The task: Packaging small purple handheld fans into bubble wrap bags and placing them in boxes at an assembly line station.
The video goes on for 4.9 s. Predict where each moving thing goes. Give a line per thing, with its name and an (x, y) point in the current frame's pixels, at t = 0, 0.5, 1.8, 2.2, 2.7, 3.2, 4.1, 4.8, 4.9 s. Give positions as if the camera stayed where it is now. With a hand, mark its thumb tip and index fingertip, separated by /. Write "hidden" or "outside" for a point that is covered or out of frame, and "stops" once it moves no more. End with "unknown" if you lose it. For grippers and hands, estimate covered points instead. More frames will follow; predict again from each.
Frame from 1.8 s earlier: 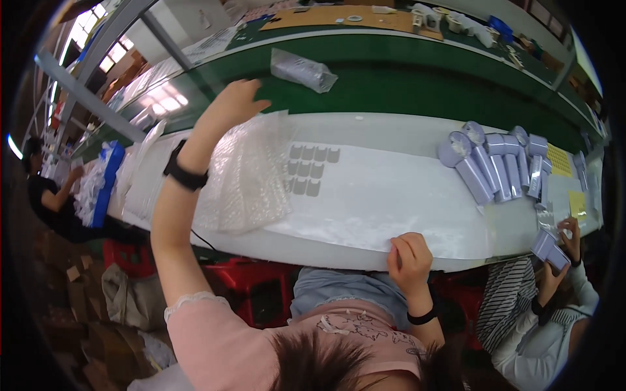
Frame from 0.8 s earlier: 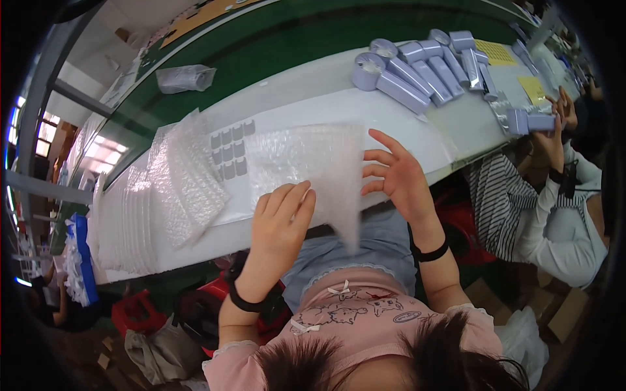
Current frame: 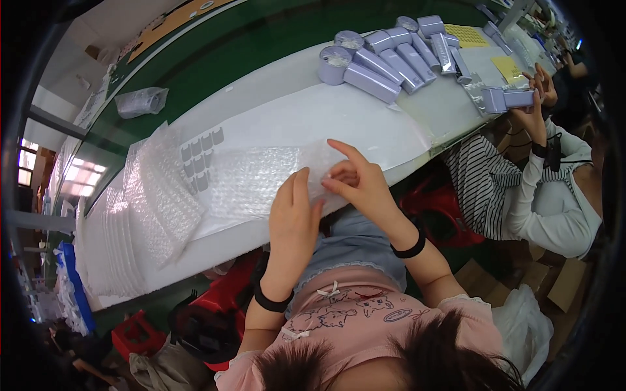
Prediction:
purple handheld fan: (359, 75) (359, 75) (372, 156) (340, 210) (343, 201) (357, 207) (285, 213) (347, 172) (348, 154)
clear bubble wrap bag: (269, 181) (269, 161) (261, 154) (261, 154) (259, 165) (267, 164) (268, 169) (271, 187) (283, 197)
left hand: (314, 199)/(306, 171) (306, 202)/(304, 179) (292, 188)/(289, 179) (291, 187)/(290, 183) (291, 184)/(290, 183) (309, 190)/(305, 193) (332, 205)/(300, 161) (331, 203)/(304, 151) (332, 208)/(309, 157)
right hand: (331, 182)/(328, 145) (325, 196)/(314, 187) (402, 187)/(373, 157) (360, 246)/(342, 203) (368, 232)/(352, 194) (390, 237)/(369, 198) (354, 180)/(352, 178) (339, 192)/(357, 121) (356, 166)/(371, 104)

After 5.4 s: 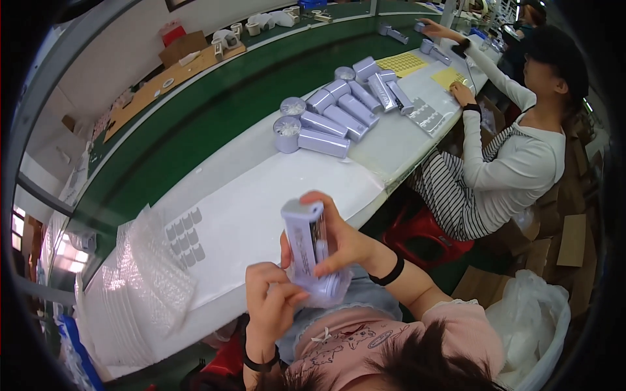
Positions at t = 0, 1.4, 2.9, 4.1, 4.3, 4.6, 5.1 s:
purple handheld fan: (313, 254) (127, 217) (86, 219) stops
clear bubble wrap bag: (321, 288) (133, 221) (85, 218) stops
clear bubble wrap bag: hidden hidden (159, 266) (274, 221) (251, 227) (238, 233) (244, 232)
left hand: (307, 289)/(294, 284) (121, 226)/(122, 214) (137, 300)/(119, 278) (313, 251)/(300, 219) (267, 262)/(258, 228) (275, 263)/(271, 244) (283, 252)/(281, 250)
right hand: (317, 275)/(298, 190) (310, 227)/(300, 221) (314, 218)/(311, 214) (316, 226)/(311, 218) (315, 235)/(310, 219) (319, 148)/(312, 126) (326, 151)/(309, 121)

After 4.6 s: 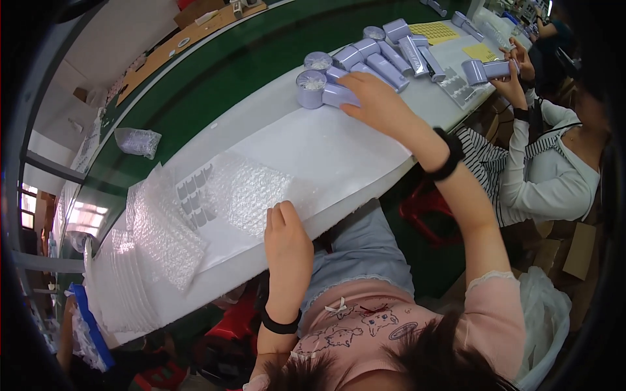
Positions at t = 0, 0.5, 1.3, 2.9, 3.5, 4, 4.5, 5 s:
purple handheld fan: (328, 94) (331, 102) (356, 211) (344, 201) (277, 223) (148, 123) (140, 136) (140, 136)
clear bubble wrap bag: (254, 194) (260, 194) (267, 191) (322, 270) (263, 239) (142, 128) (138, 137) (138, 137)
clear bubble wrap bag: hidden hidden hidden (164, 233) (164, 233) (164, 233) (164, 233) (165, 215)
left hand: (292, 227)/(288, 207) (301, 216)/(299, 214) (311, 209)/(305, 201) (320, 252)/(317, 233) (304, 249)/(264, 197) (160, 131)/(165, 99) (177, 195)/(149, 196) (172, 252)/(161, 227)
right hand: (345, 109)/(339, 85) (353, 112)/(336, 79) (382, 231)/(361, 197) (365, 221)/(363, 128) (317, 243)/(318, 183) (316, 191)/(305, 183) (320, 189)/(312, 187) (325, 190)/(316, 182)

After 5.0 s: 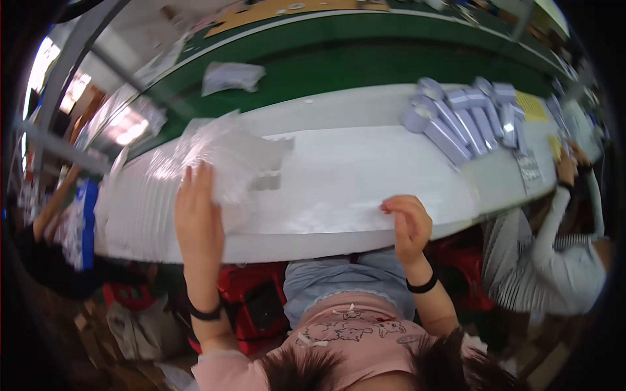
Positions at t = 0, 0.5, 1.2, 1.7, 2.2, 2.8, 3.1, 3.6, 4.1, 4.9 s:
purple handheld fan: (436, 132) (436, 132) (436, 132) (436, 132) (426, 121) (452, 157) (414, 228) (394, 225) (341, 246) (382, 230)
clear bubble wrap bag: (225, 166) (383, 196) (320, 203) (318, 198) (317, 201) (318, 190) (320, 190) (311, 190) (326, 185) (359, 180)
left hand: (217, 205)/(218, 176) (360, 241)/(372, 204) (373, 236)/(366, 203) (366, 231)/(362, 205) (351, 241)/(361, 214) (362, 219)/(364, 193) (358, 213)/(357, 199) (347, 212)/(351, 205) (369, 240)/(360, 199) (385, 234)/(374, 189)
right hand: (394, 213)/(391, 202) (422, 203)/(439, 168) (376, 214)/(378, 191) (375, 218)/(375, 195) (433, 142)/(443, 116) (448, 185)/(451, 157) (420, 259)/(415, 225) (399, 254)/(392, 224) (391, 242)/(381, 209) (379, 240)/(392, 195)

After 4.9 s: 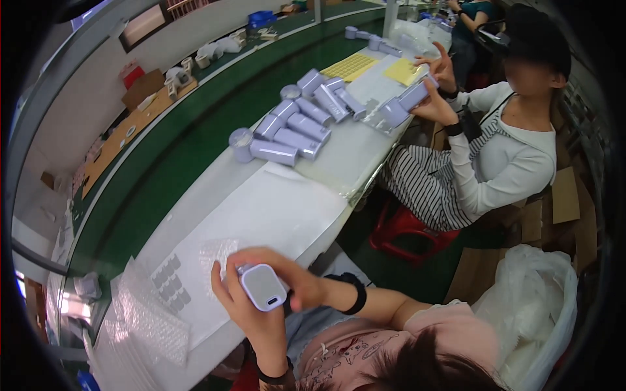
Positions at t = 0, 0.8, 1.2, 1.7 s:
purple handheld fan: (262, 285) (289, 274) (287, 275) (282, 293)
clear bubble wrap bag: (221, 262) (300, 326) (277, 312) (233, 308)
left hand: (274, 284)/(233, 262) (295, 320)/(279, 312) (302, 315)/(271, 300) (315, 308)/(254, 284)
right hand: (263, 295)/(244, 258) (308, 285)/(271, 204) (302, 312)/(281, 227) (297, 333)/(261, 303)

